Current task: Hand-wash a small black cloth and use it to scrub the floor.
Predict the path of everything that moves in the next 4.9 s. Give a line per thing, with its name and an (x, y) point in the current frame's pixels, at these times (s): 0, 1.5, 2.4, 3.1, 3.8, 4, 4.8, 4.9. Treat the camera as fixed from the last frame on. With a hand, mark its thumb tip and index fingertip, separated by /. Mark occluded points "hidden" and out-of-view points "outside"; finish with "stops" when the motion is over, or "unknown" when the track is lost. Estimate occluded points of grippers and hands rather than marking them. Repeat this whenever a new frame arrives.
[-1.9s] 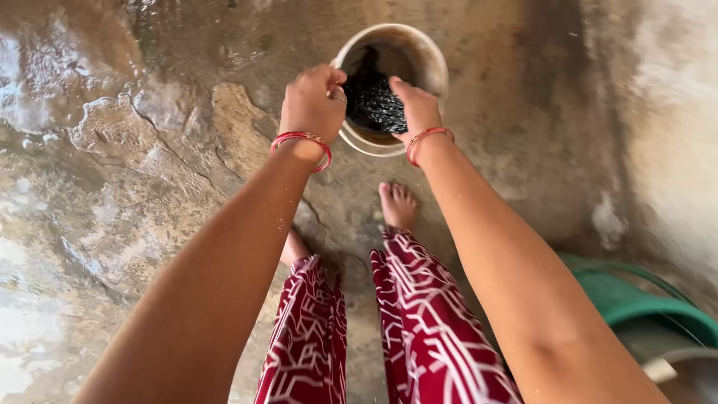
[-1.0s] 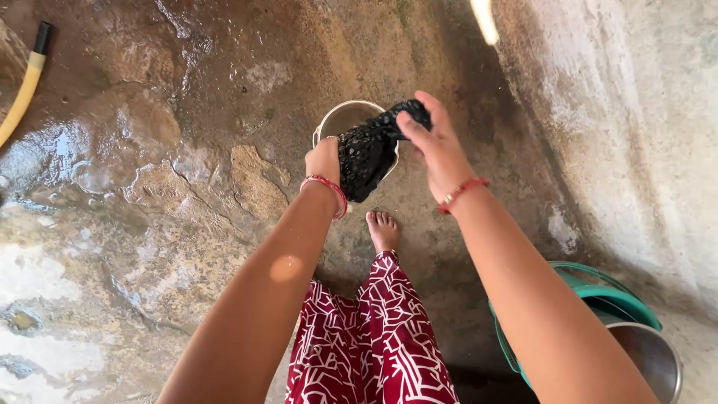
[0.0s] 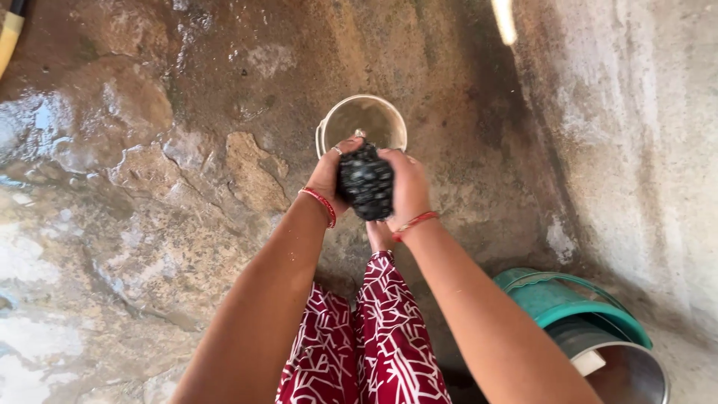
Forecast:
black patterned cloth: (366, 182) (379, 164) (354, 173) (378, 173) (239, 202) outside hidden hidden
left hand: (353, 135)/(363, 139) (369, 119)/(389, 115) (337, 141)/(344, 150) (367, 97)/(365, 112) (225, 215)/(211, 169) outside unknown
right hand: (383, 155)/(377, 159) (380, 164)/(384, 184) (354, 206)/(341, 157) (386, 184)/(387, 185) (238, 181)/(267, 143) outside unknown

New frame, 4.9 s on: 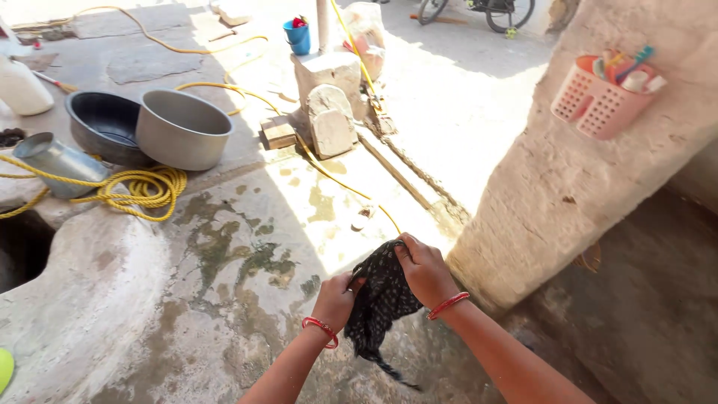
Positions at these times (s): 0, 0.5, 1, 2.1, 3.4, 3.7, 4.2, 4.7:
black patterned cloth: (381, 294) (309, 224) (265, 179) (230, 207) (196, 267) (195, 267) (223, 225) (198, 248)
left hand: (358, 281)/(359, 279) (262, 188)/(264, 196) (198, 184)/(196, 176) (245, 256)/(241, 257) (201, 288)/(192, 286) (195, 278)/(184, 276) (231, 235)/(224, 231) (176, 281)/(163, 282)
right hand: (394, 247)/(395, 243) (367, 199)/(366, 199) (303, 137)/(303, 138) (252, 196)/(248, 195) (208, 270)/(198, 271) (196, 258)/(187, 261) (223, 209)/(219, 207) (209, 263)/(196, 266)

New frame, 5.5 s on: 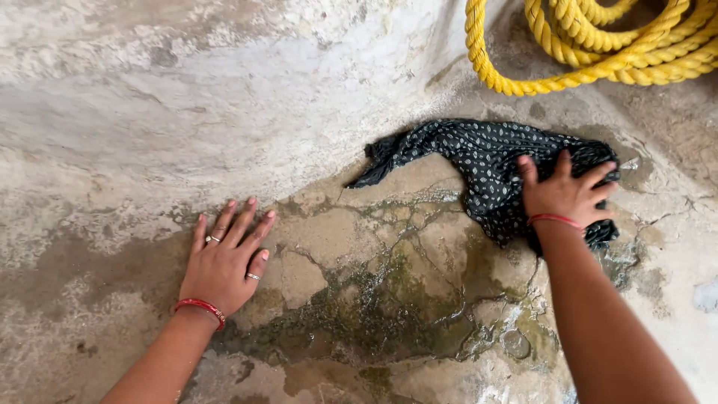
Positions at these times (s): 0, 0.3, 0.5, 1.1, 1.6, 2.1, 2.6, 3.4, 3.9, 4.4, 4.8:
black patterned cloth: (505, 174) (418, 208) (350, 216) (514, 230) (359, 181) outside (629, 298) (516, 320) outside outside outside
left hand: (264, 250)/(273, 213) (268, 245)/(277, 209) (278, 244)/(275, 223) (283, 250)/(277, 210) (266, 237)/(266, 197) (267, 234)/(268, 196) (328, 299)/(325, 259) (358, 375)/(362, 328) (374, 383)/(381, 332) outside/(522, 358) outside/(574, 401)
right hand: (522, 157)/(564, 149) (330, 236)/(378, 186) (334, 264)/(321, 218) (468, 267)/(493, 245) (392, 200)/(386, 169) outside (571, 322)/(612, 294) (566, 399)/(547, 353) outside outside outside

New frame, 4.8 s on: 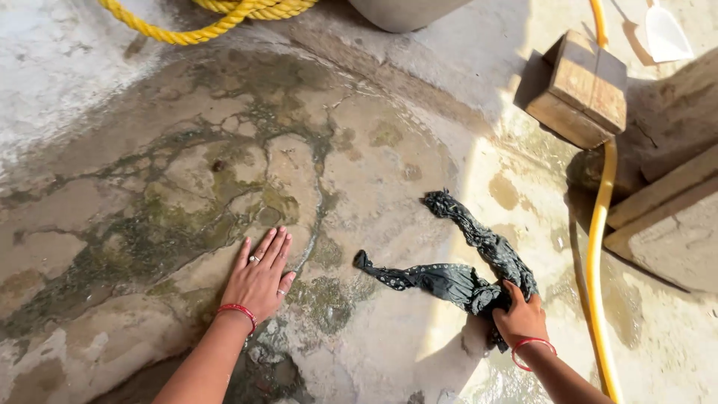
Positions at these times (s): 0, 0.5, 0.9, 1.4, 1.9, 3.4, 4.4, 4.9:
black patterned cloth: (482, 275) (406, 233) (404, 148) (563, 227) (480, 208) (498, 156) (349, 264) (552, 324)
left hand: (292, 271)/(288, 233) (339, 268)/(336, 230) (366, 224)/(359, 189) (376, 229)/(368, 195) (384, 241)/(380, 207) (370, 172)/(362, 141) (308, 261)/(316, 227) (381, 308)/(390, 270)
right hand: (499, 311)/(506, 280) (388, 287)/(380, 252) (409, 184)/(405, 156) (558, 269)/(572, 257) (448, 244)/(443, 215) (507, 184)/(505, 168) (358, 327)/(357, 296) (525, 353)/(554, 351)

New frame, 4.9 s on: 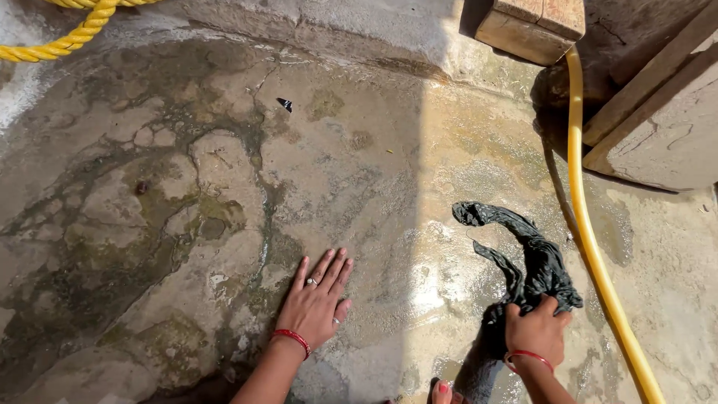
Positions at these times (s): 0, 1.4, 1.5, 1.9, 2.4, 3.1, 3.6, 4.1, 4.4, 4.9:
black patterned cloth: (536, 269) (225, 286) (221, 287) (183, 305) (144, 285) outside (174, 226) outside outside outside
left hand: (349, 300)/(350, 258) (185, 287)/(171, 228) (165, 297)/(141, 235) (53, 364)/(51, 354) (9, 389)/(10, 363) outside outside outside outside outside
right hand: (513, 305)/(543, 296) (265, 269)/(273, 246) (241, 251)/(237, 222) (235, 226)/(224, 221) (170, 307)/(167, 251) (112, 388)/(68, 395) (137, 265)/(175, 211) outside (12, 261)/(8, 228) outside

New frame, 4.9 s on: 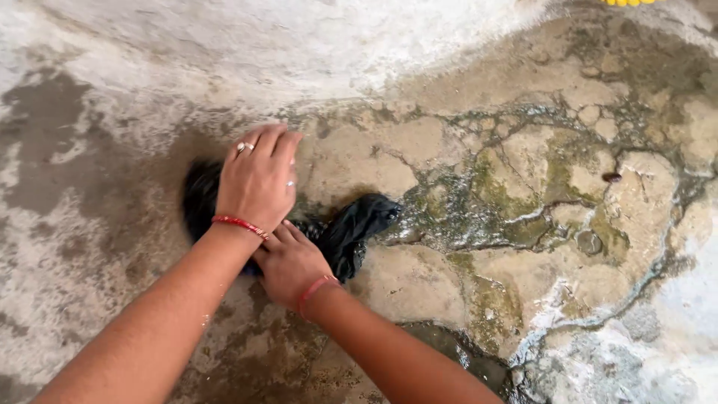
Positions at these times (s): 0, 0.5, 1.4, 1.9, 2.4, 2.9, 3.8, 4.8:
black patterned cloth: (309, 233) (529, 232) outside outside outside outside outside outside
left hand: (292, 162)/(296, 135) (492, 302)/(523, 264) outside outside outside outside outside outside/(688, 397)
right hand: (266, 267)/(260, 240) (568, 292)/(573, 263) outside outside outside outside outside outside

